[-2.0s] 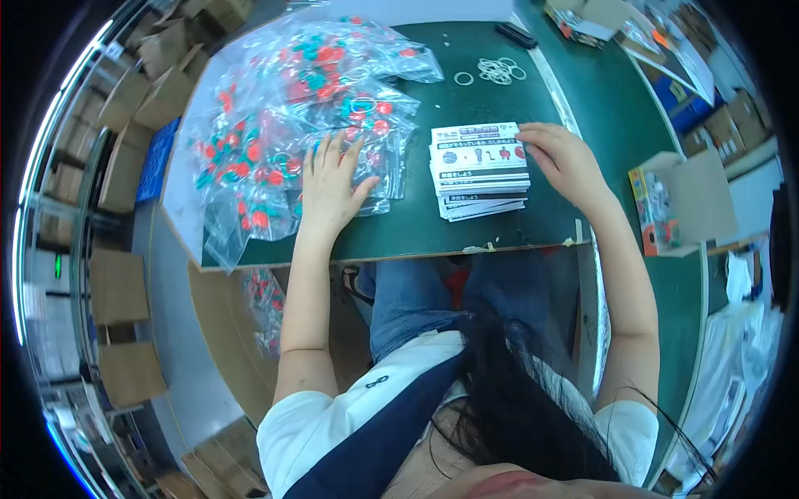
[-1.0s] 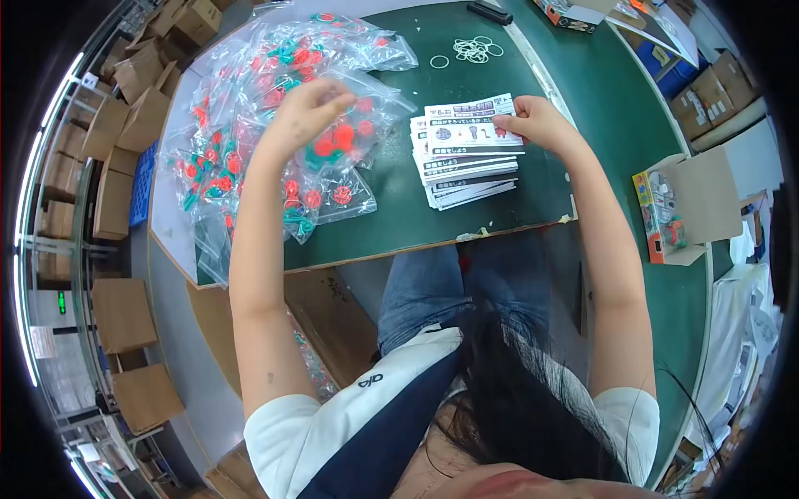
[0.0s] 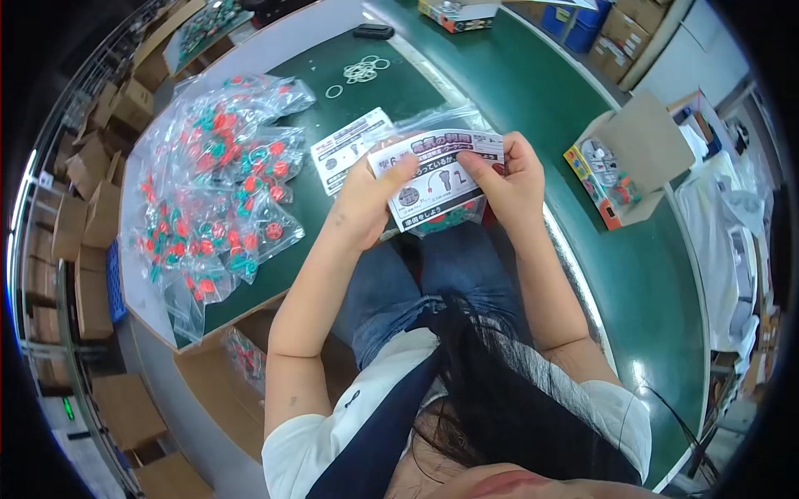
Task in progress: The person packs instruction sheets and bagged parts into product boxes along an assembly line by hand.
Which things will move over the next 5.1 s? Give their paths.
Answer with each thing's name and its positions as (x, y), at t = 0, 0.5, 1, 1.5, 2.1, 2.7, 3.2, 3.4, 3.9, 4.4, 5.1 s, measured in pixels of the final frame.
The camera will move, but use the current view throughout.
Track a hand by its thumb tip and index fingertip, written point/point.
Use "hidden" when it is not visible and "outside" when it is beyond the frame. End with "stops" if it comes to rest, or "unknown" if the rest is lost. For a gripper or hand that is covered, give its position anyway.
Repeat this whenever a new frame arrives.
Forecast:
folded instruction sheet: (437, 175) (587, 150) (638, 159) (626, 166) hidden hidden hidden hidden hidden hidden hidden
clear bag of red and green parts: (439, 168) (569, 170) (617, 178) hidden hidden hidden hidden hidden hidden hidden hidden
folded instruction sheet: (350, 147) (350, 147) (350, 147) (350, 147) (352, 133) (354, 125) (350, 112) (351, 103) (332, 145) (358, 131) (540, 21)
clear bag of red and green parts: hidden hidden hidden hidden hidden hidden (192, 192) (187, 204) (273, 117) (342, 127) (515, 36)
left hand: (410, 147)/(424, 138) (491, 164)/(495, 138) (454, 175)/(458, 161) (463, 194)/(471, 181) (338, 253)/(346, 235) (219, 273)/(213, 272) (188, 194)/(188, 186) (170, 189)/(172, 183) (236, 101)/(209, 59) (342, 141)/(344, 128) (301, 170)/(295, 150)
right hand: (465, 162)/(475, 149) (583, 171)/(581, 158) (639, 175)/(644, 171) (628, 182)/(635, 171) (376, 121)/(395, 119) (364, 109)/(381, 114) (371, 99)/(389, 102) (369, 92)/(377, 94) (374, 106)/(371, 98) (392, 120)/(399, 103) (542, 38)/(542, 32)

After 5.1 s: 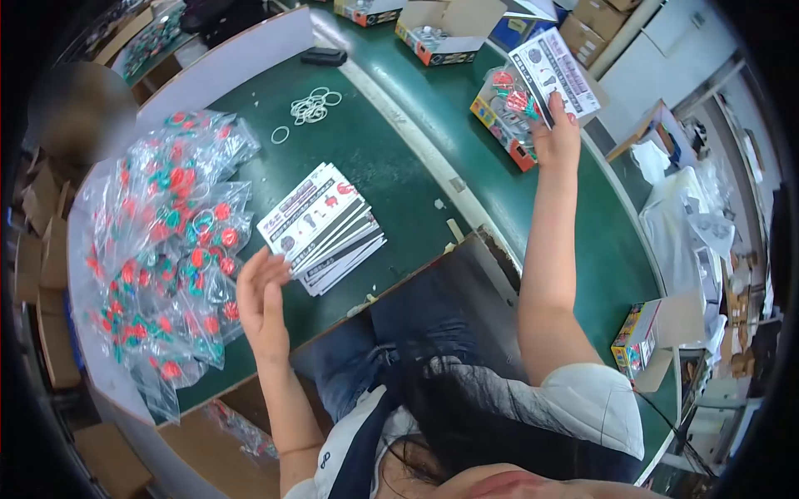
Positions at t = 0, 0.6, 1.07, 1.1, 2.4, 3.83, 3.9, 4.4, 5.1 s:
folded instruction sheet: (554, 75) (521, 122) (589, 211) stops
folded instruction sheet: (308, 215) (308, 215) (308, 215) (308, 215) (308, 215) (283, 209) (296, 210) (336, 183) (302, 164)
clear bag of red and green parts: hidden hidden hidden hidden (134, 223) (282, 225) (292, 210) (323, 180) (282, 144)
left hand: (274, 282)/(265, 250) (246, 304)/(236, 283) (252, 312)/(242, 291) (252, 314)/(243, 292) (124, 198)/(117, 193) (204, 172)/(224, 142) (173, 171)/(211, 131) (300, 207)/(295, 180) (242, 150)/(275, 142)
right hand: (554, 95)/(553, 85) (535, 129)/(550, 121) (717, 382)/(731, 377) (717, 407)/(728, 420) outside (319, 188)/(312, 164) (335, 182)/(331, 151) (362, 184)/(351, 148) (319, 151)/(308, 147)

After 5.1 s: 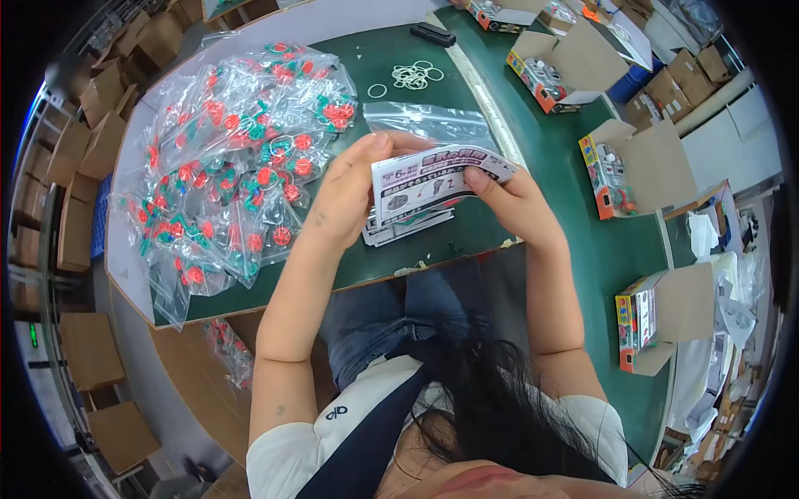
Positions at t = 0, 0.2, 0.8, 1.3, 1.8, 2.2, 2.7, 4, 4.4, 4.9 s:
folded instruction sheet: (439, 178) (421, 183) (398, 238) (439, 232) (443, 232) (591, 184) (706, 248) (641, 271) (654, 324) (654, 324)
clear bag of red and green parts: (431, 150) (426, 149) (399, 198) (433, 210) (436, 224) (583, 182) (695, 242) hidden hidden hidden
left hand: (388, 138)/(424, 144) (385, 157)/(414, 148) (357, 271)/(355, 242) (395, 277)/(392, 245) (405, 271)/(405, 239) (424, 330)/(446, 316) (529, 467)/(559, 459) outside (249, 263)/(255, 270) (216, 268)/(210, 251)
right hand: (468, 176)/(451, 161) (456, 177)/(446, 163) (449, 220)/(443, 194) (456, 242)/(453, 211) (456, 252)/(449, 225) (589, 203)/(599, 183) (700, 259)/(706, 255) (652, 271)/(662, 261) (455, 168)/(466, 159) (408, 152)/(433, 152)

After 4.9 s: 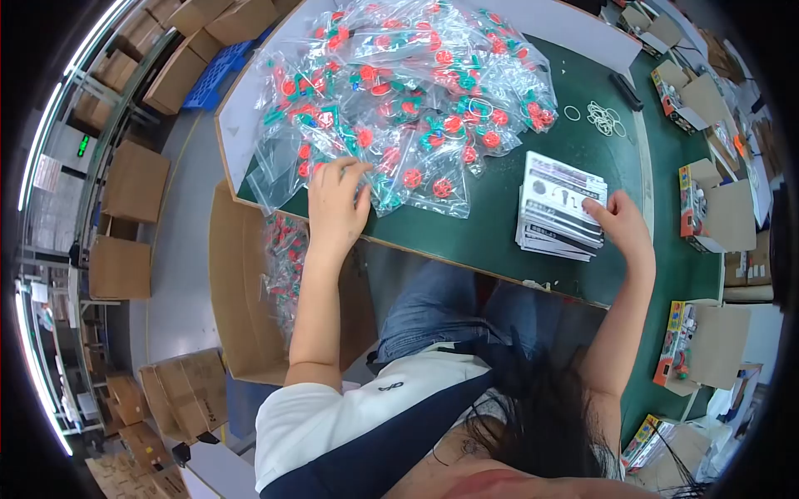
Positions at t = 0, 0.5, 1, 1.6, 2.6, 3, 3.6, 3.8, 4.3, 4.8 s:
folded instruction sheet: (564, 191) (588, 196) (586, 237) (606, 214) (611, 226) (714, 387) (671, 368) hidden hidden hidden
clear bag of red and green parts: (393, 172) (389, 165) (554, 190) (590, 219) (608, 230) (695, 387) hidden hidden hidden hidden
clear bag of red and green parts: hidden hidden hidden hidden hidden hidden hidden (417, 142) (417, 142) (409, 109)
left hand: (365, 187)/(370, 168) (379, 172)/(385, 162) (543, 150)/(556, 145) (582, 171)/(590, 169) (598, 210)/(600, 176) (623, 216)/(630, 194) (620, 231)/(626, 218) (611, 244)/(621, 235) (472, 185)/(471, 167) (408, 130)/(401, 126)
right hand: (592, 202)/(608, 215) (616, 207)/(618, 222) (631, 258)/(637, 236) (634, 234)/(644, 236) (628, 265)/(640, 243) (698, 388)/(702, 384) (667, 373)/(678, 372) (690, 347)/(698, 345) (592, 152)/(592, 160) (604, 155)/(611, 171)

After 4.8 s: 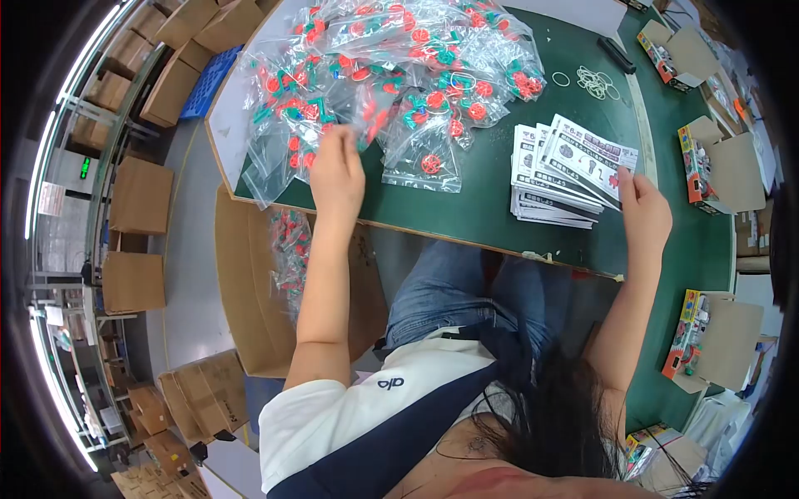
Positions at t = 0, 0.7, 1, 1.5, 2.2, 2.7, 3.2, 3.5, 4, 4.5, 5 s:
folded instruction sheet: (589, 160) (608, 208) (605, 227) (742, 366) (690, 358) (690, 389) stops
clear bag of red and green parts: (371, 115) (572, 185) (592, 193) (721, 361) hidden hidden hidden hidden hidden hidden hidden
folded instruction sheet: hidden (606, 150) (606, 150) (606, 150) (606, 150) (582, 139) (582, 136) (587, 139) (611, 152) (688, 189) hidden
clear bag of red and green parts: (424, 160) (424, 160) (424, 160) (424, 160) (424, 160) (424, 160) (431, 150) (449, 92) (592, 133) (656, 198) hidden
left hand: (362, 142)/(354, 137) (499, 193)/(533, 166) (572, 210)/(574, 193) (599, 222)/(605, 196) (586, 233)/(593, 218) (552, 256)/(560, 242) (412, 166)/(416, 156) (441, 61)/(441, 56) (590, 103)/(590, 97) (637, 171)/(638, 145) (600, 180)/(604, 160)
right hand: (624, 173)/(631, 194) (630, 230)/(638, 208) (635, 250)/(653, 232) (726, 380)/(729, 372) (690, 370)/(700, 363) (610, 151)/(609, 163) (617, 150)/(627, 168) (640, 171)/(641, 159) (617, 163)/(624, 167) (701, 222)/(706, 211) (712, 269)/(717, 266)

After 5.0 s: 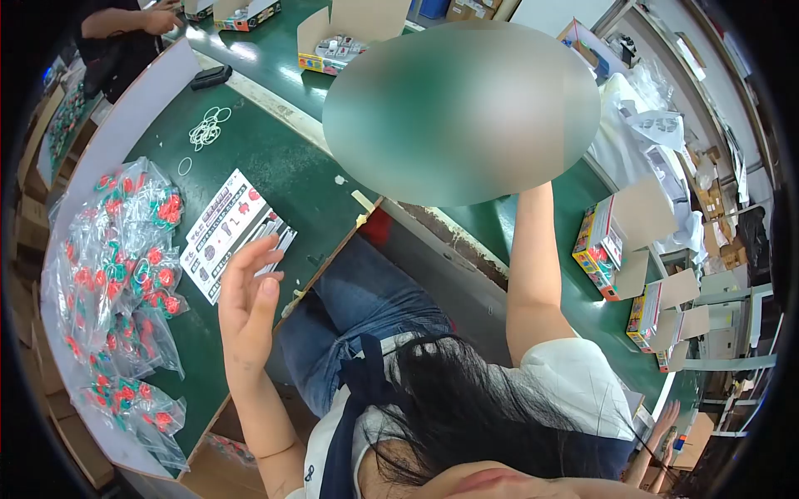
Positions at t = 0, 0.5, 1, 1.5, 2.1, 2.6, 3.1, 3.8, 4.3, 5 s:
folded instruction sheet: (225, 231) (225, 231) (207, 245) (195, 226) (191, 363) (194, 300) (327, 77) (391, 82) hidden hidden
clear bag of red and green parts: (144, 339) (144, 339) (144, 339) (144, 339) (152, 287) (204, 251) (342, 100) hidden hidden hidden
stack of instruction sheets: (237, 240) (237, 240) (237, 240) (237, 240) (237, 240) (237, 240) (237, 240) (237, 240) (237, 240) (225, 225)
left hand: (271, 280)/(264, 240) (277, 273)/(273, 242) (284, 331)/(278, 309) (170, 387)/(158, 390) (93, 337)/(104, 330) (200, 308)/(190, 281) (215, 295)/(185, 262) (214, 293)/(187, 269) (229, 304)/(207, 280) (196, 252)/(180, 247)
right hand: (515, 119)/(518, 109) (486, 126)/(491, 112) (239, 199)/(259, 192) (237, 192)/(245, 183) (217, 287)/(195, 276) (240, 244)/(229, 223) (367, 104)/(367, 87) (430, 80)/(446, 65) (396, 81)/(397, 66) (232, 168)/(217, 178)

